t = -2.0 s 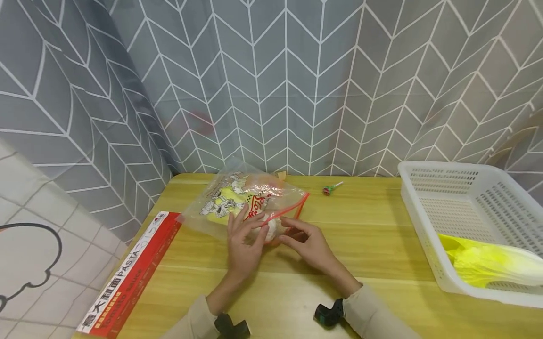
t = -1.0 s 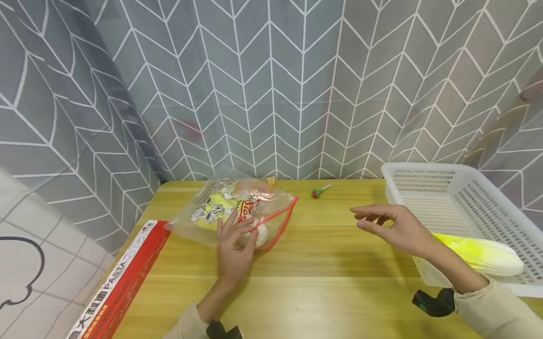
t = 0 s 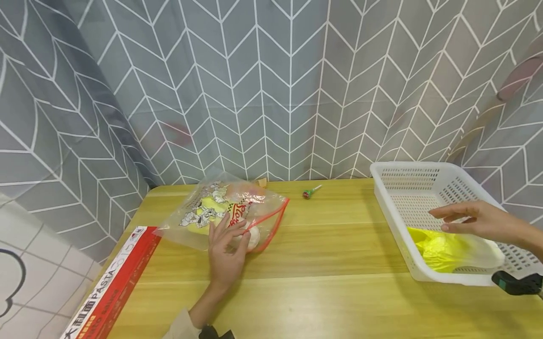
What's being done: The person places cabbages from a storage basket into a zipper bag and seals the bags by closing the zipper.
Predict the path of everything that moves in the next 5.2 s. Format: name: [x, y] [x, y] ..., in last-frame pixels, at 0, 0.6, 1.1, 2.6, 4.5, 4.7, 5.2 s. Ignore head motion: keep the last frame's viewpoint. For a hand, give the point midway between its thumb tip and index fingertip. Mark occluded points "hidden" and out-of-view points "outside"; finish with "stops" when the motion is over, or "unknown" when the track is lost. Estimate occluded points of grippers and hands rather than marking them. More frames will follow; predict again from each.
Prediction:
yellow and white napa cabbage: [456, 250] [455, 250] [456, 249] [429, 211] [446, 194] [454, 184] [417, 168]
right hand: [436, 222] [445, 239] [446, 238] [427, 198] [469, 184] [474, 181] [445, 167]

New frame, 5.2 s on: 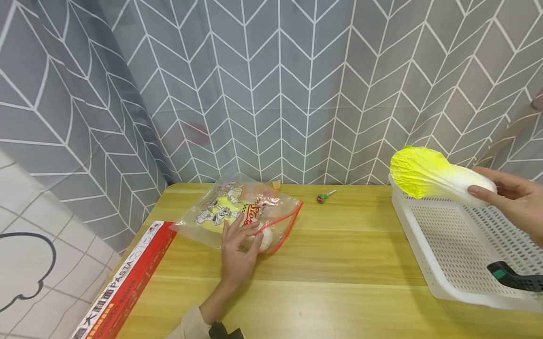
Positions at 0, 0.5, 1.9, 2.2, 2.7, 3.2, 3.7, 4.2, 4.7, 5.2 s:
yellow and white napa cabbage: [440, 177] [385, 174] [327, 219] [325, 219] [329, 214] [330, 212] [333, 207] [319, 224] [302, 250] [304, 233]
left hand: [260, 234] [260, 235] [259, 235] [259, 235] [258, 234] [252, 230] [254, 227] [256, 225] [250, 221] [250, 219]
right hand: [470, 177] [413, 177] [347, 222] [345, 221] [348, 218] [352, 216] [355, 213] [343, 222] [325, 238] [329, 225]

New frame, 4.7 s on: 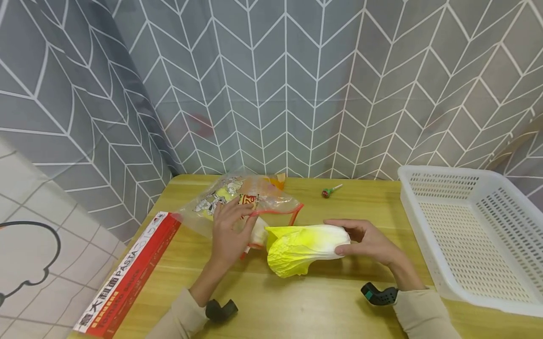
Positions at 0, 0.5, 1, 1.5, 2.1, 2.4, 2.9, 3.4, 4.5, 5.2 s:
clear Toy Story zipper bag: [236, 204] [234, 204] [232, 205] [230, 205] [237, 201] [237, 200] [232, 205] [220, 209] stops
yellow and white napa cabbage: [306, 246] [309, 228] [296, 229] [299, 210] [301, 198] [299, 201] [295, 209] [284, 220] [294, 206] [280, 210]
yellow and white napa cabbage: [237, 218] [237, 218] [237, 218] [237, 218] [247, 212] [248, 212] [241, 215] [228, 220] stops
left hand: [254, 215] [253, 214] [253, 213] [254, 214] [253, 212] [252, 211] [257, 215] [254, 214] [244, 206] [246, 207]
right hand: [330, 235] [334, 221] [322, 224] [324, 214] [325, 210] [320, 215] [315, 217] [305, 226] [318, 217] [297, 231]

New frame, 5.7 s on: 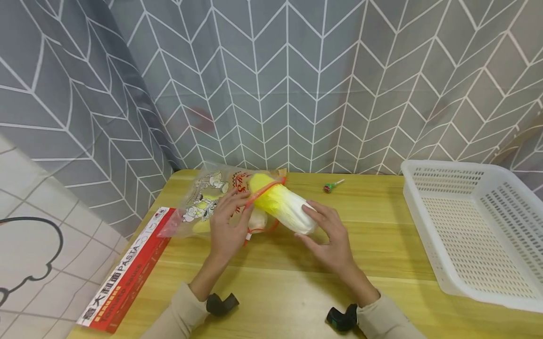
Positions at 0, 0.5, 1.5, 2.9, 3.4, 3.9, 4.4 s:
clear Toy Story zipper bag: [221, 202] [217, 206] [219, 208] [236, 207] stops
yellow and white napa cabbage: [282, 202] [272, 202] [272, 201] [274, 198] [270, 197] [266, 195] [265, 189]
yellow and white napa cabbage: [230, 221] [227, 226] [228, 229] [240, 226] stops
left hand: [250, 205] [253, 207] [257, 210] [271, 221] stops
right hand: [296, 223] [288, 217] [295, 211] [293, 212] [290, 213] [287, 205] [288, 201]

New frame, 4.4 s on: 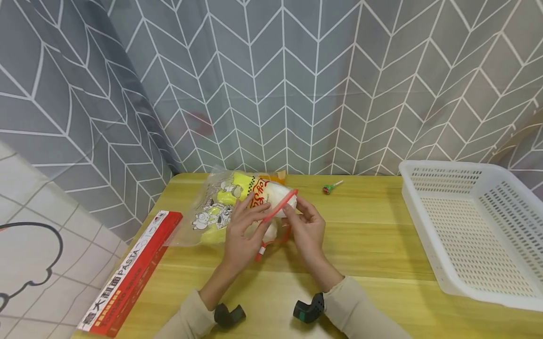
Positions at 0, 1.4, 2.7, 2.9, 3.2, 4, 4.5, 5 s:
clear Toy Story zipper bag: [232, 209] [233, 210] [248, 215] [248, 216] [248, 216] [253, 216] [259, 212] [265, 213]
yellow and white napa cabbage: [238, 232] [236, 226] [255, 227] [255, 227] [255, 225] [258, 225] [267, 222] [273, 222]
left hand: [269, 220] [273, 221] [299, 211] [290, 210] [258, 204] [238, 209] [247, 208] [251, 208]
right hand: [286, 203] [294, 225] [324, 216] [323, 216] [321, 217] [313, 222] [309, 238] [316, 231]

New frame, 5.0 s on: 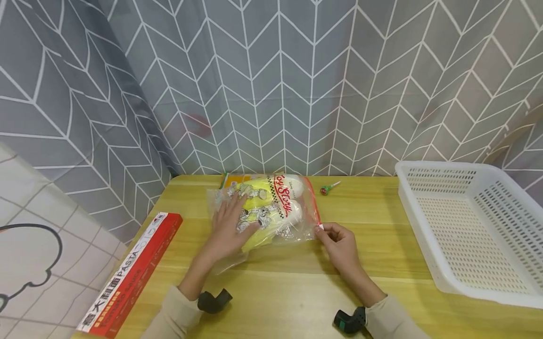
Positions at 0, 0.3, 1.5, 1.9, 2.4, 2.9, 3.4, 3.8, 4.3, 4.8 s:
clear Toy Story zipper bag: [263, 214] [271, 216] [291, 232] [295, 235] [296, 247] [300, 252] [316, 256] stops
yellow and white napa cabbage: [271, 189] [274, 191] [282, 203] [283, 206] [285, 225] [287, 229] [294, 236] stops
yellow and white napa cabbage: [271, 222] [282, 224] [302, 233] [304, 235] [315, 248] [320, 250] [329, 254] stops
left hand: [250, 209] [249, 207] [263, 220] [266, 220] [270, 226] [281, 235] [282, 241] [277, 234] [272, 220] [275, 216]
right hand: [314, 231] [328, 223] [347, 212] stops

